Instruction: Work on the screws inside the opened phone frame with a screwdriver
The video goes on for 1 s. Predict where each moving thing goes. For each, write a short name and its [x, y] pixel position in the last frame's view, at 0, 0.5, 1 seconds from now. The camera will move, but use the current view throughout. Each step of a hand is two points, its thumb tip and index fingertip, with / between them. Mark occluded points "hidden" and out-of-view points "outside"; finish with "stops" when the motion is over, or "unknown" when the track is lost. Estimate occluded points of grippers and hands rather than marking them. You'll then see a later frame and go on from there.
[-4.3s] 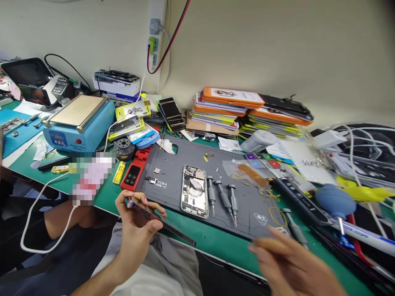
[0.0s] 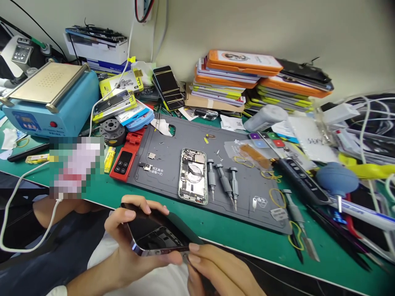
dark smartphone: [157, 231] [154, 230] [152, 223]
left hand: [181, 269]/[135, 217] [177, 269]/[132, 218] [174, 268]/[132, 209]

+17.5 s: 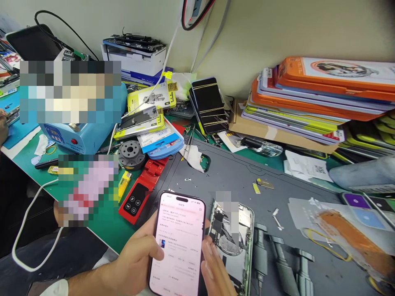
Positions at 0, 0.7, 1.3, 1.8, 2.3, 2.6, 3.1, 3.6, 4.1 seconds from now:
dark smartphone: [177, 247] [177, 249] [178, 252] [180, 252] [179, 252] [178, 253] [187, 265] [184, 265] [184, 266]
left hand: [167, 260]/[188, 213] [171, 244]/[188, 215] [171, 231]/[192, 218] [173, 234]/[188, 215] [170, 251]/[189, 215] [168, 257]/[187, 218] [180, 261]/[197, 230] [178, 255]/[196, 227] [173, 245]/[194, 225]

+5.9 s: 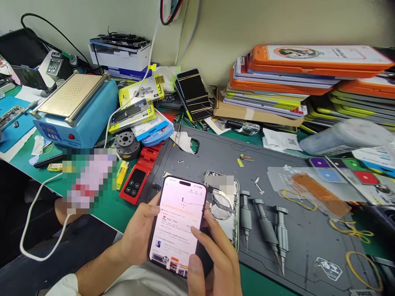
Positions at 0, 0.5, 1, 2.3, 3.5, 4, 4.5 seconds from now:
left hand: [166, 205]/[183, 204] [163, 199]/[188, 199] [163, 201]/[188, 198] [165, 202]/[185, 197] stops
right hand: [193, 251]/[190, 229] [192, 251]/[195, 228] [191, 250]/[193, 226] [189, 249]/[199, 224] stops

